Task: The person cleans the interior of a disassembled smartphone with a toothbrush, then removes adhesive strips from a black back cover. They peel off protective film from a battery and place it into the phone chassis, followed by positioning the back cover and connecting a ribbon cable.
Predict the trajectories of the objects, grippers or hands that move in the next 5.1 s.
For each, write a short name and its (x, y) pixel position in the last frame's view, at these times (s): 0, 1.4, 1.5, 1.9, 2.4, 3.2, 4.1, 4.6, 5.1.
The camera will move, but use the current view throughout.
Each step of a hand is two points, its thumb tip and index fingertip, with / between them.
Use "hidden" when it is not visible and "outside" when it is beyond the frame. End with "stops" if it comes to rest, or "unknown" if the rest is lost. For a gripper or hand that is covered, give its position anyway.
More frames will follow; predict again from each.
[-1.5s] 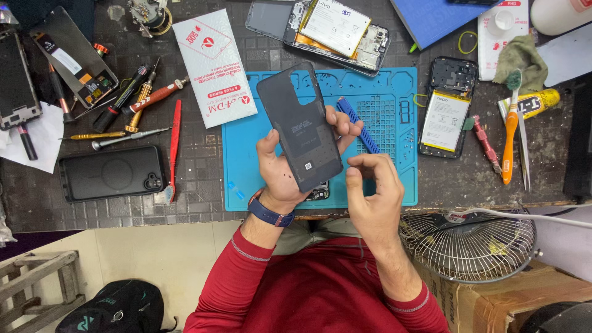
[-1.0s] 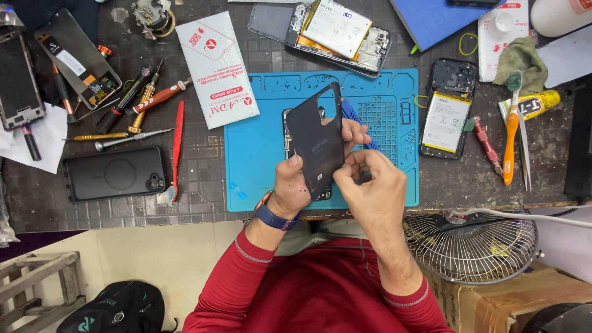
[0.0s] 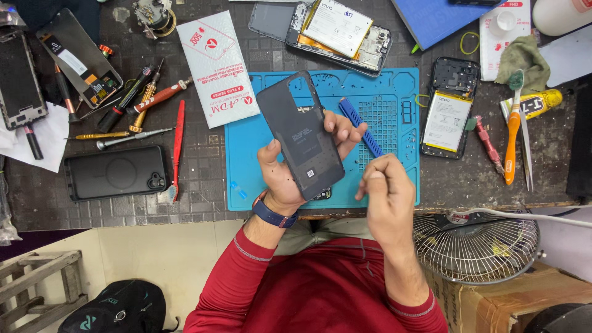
black phone back cover: (301, 136) (337, 154) (341, 162) (351, 172) (368, 180) (372, 184) (336, 165) (350, 171) (327, 154)
left hand: (269, 143)/(326, 134) (309, 147)/(374, 144) (316, 154)/(379, 150) (329, 185)/(379, 159) (358, 221)/(386, 155) (366, 231)/(380, 154) (317, 188)/(367, 149) (336, 197)/(373, 166) (316, 169)/(358, 140)
right hand: (369, 171)/(367, 179) (399, 156)/(396, 153) (396, 150)/(394, 144) (392, 145)/(392, 142) (401, 144)/(401, 140) (393, 143)/(393, 150) (394, 195)/(389, 190) (420, 169)/(420, 180) (393, 144)/(391, 155)

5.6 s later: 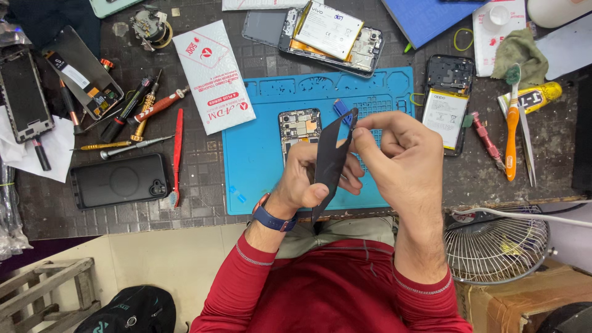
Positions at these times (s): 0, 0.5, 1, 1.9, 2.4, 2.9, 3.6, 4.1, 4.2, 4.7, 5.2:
black phone back cover: (331, 163) (351, 173) (359, 167) (318, 159) (315, 160) (317, 163) (331, 171) (349, 173) (350, 173) (360, 174) (361, 173)
left hand: (324, 190)/(358, 153) (350, 206)/(369, 153) (358, 206)/(367, 144) (306, 173)/(350, 140) (288, 168)/(351, 151) (291, 172)/(357, 149) (316, 193)/(365, 157) (334, 211)/(371, 163) (336, 211)/(373, 161) (348, 218)/(375, 158) (355, 217)/(370, 151)
right hand: (361, 133)/(362, 127) (374, 138)/(375, 135) (377, 134)/(377, 132) (455, 159)/(441, 183) (437, 172)/(430, 181) (434, 174)/(451, 157) (367, 144)/(371, 136) (377, 147)/(375, 142) (378, 148)/(375, 143) (379, 152)/(378, 150) (380, 144)/(383, 139)

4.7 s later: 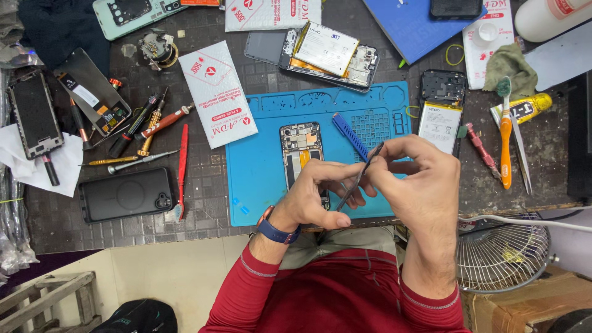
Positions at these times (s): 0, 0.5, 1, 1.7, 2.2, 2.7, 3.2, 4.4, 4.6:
black phone back cover: (358, 180) (359, 180) (351, 177) (339, 180) (347, 180) (357, 185) (346, 178) (361, 184) (355, 181)
left hand: (348, 223)/(373, 165) (355, 223)/(368, 159) (346, 216)/(371, 165) (325, 203)/(366, 170) (336, 215)/(370, 173) (350, 220)/(373, 168) (342, 212)/(370, 171) (356, 225)/(375, 167) (352, 223)/(374, 170)
right hand: (376, 159)/(375, 158) (376, 152)/(379, 147) (397, 140)/(393, 141) (421, 146)/(413, 158) (378, 145)/(376, 142) (385, 145)/(382, 142) (419, 139)/(409, 141) (389, 147)/(387, 143) (397, 144)/(397, 140)

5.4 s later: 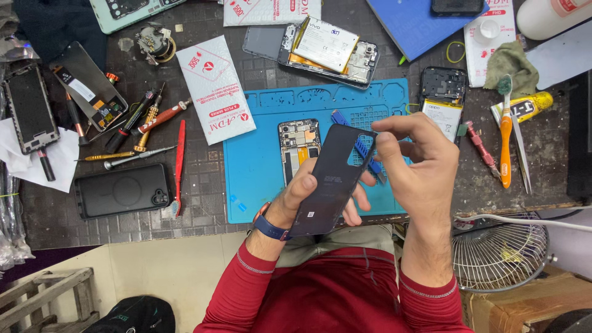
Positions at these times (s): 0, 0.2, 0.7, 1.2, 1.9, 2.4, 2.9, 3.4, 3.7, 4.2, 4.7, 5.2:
black phone back cover: (334, 180) (332, 185) (335, 185) (338, 187) (338, 183) (320, 171) (329, 128) (336, 126) (333, 126) (334, 124) (332, 121) (329, 117)
left hand: (306, 178)/(367, 178) (307, 181)/(364, 187) (325, 177)/(365, 192) (330, 180)/(364, 191) (326, 174)/(364, 192) (297, 153)/(365, 170) (323, 116)/(356, 109) (324, 114)/(359, 108) (321, 112)/(353, 105) (320, 111)/(350, 105) (318, 107)/(346, 101) (314, 104)/(345, 96)
right hand: (382, 133)/(381, 123) (378, 139)/(377, 136) (386, 151)/(383, 145) (390, 155)/(391, 144) (426, 137)/(423, 140) (431, 147)/(421, 161) (420, 146)/(415, 163) (368, 176)/(389, 168) (352, 180)/(346, 177) (348, 175)/(355, 174) (353, 174)/(351, 166) (374, 163)/(385, 161)

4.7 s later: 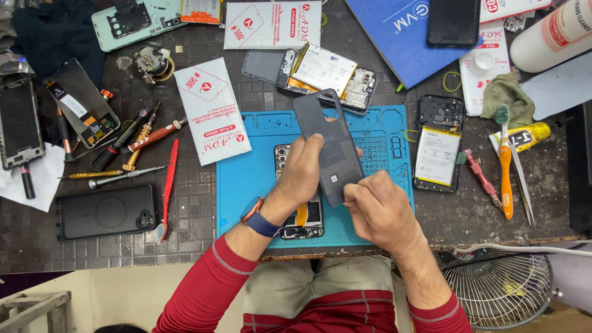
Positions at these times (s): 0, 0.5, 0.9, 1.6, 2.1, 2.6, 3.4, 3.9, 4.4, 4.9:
black phone back cover: (329, 148) (327, 144) (326, 143) (348, 154) (336, 145) (382, 134) (382, 156) (379, 165) (423, 173) (421, 191)
left hand: (316, 134)/(343, 129) (312, 131)/(342, 124) (315, 134)/(344, 125) (346, 167)/(359, 145) (332, 149)/(341, 144) (356, 154)/(362, 148) (351, 176)/(362, 165) (327, 133)/(330, 129) (346, 155)/(346, 159) (353, 164)/(353, 159)
right hand: (350, 200)/(348, 193) (371, 190)/(382, 188) (379, 175)/(386, 171) (371, 174)/(376, 172) (401, 177)/(394, 182) (387, 178)/(383, 163) (402, 195)/(402, 172) (410, 201)/(407, 178) (405, 185)/(390, 173) (418, 203)/(428, 167)

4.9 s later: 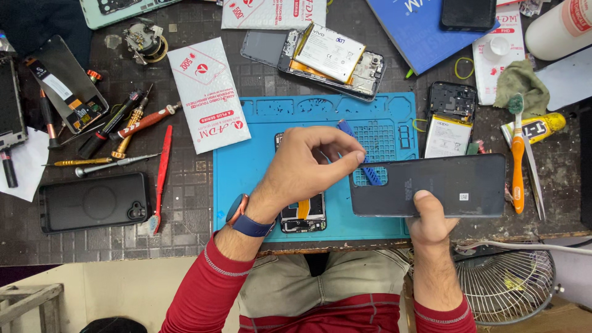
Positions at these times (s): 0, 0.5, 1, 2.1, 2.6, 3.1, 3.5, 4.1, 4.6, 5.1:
black phone back cover: (428, 187) (440, 151) (439, 154) (437, 156) (438, 157) (441, 153) (436, 153) (429, 157) (438, 150) (444, 150)
left hand: (359, 157)/(359, 152) (365, 168)/(364, 164) (359, 170)/(355, 167) (366, 195)/(365, 190) (363, 192)/(361, 190) (370, 193)/(368, 195) (364, 190)/(359, 187) (360, 198)/(355, 193) (369, 182)/(364, 183) (371, 179)/(372, 169)
right hand: (424, 199)/(437, 162) (436, 161)/(430, 151) (427, 165)/(426, 154) (419, 178)/(417, 164) (418, 176)/(415, 164) (426, 175)/(426, 159) (418, 175)/(413, 164) (412, 175)/(408, 164) (427, 170)/(421, 155) (419, 168)/(495, 157)

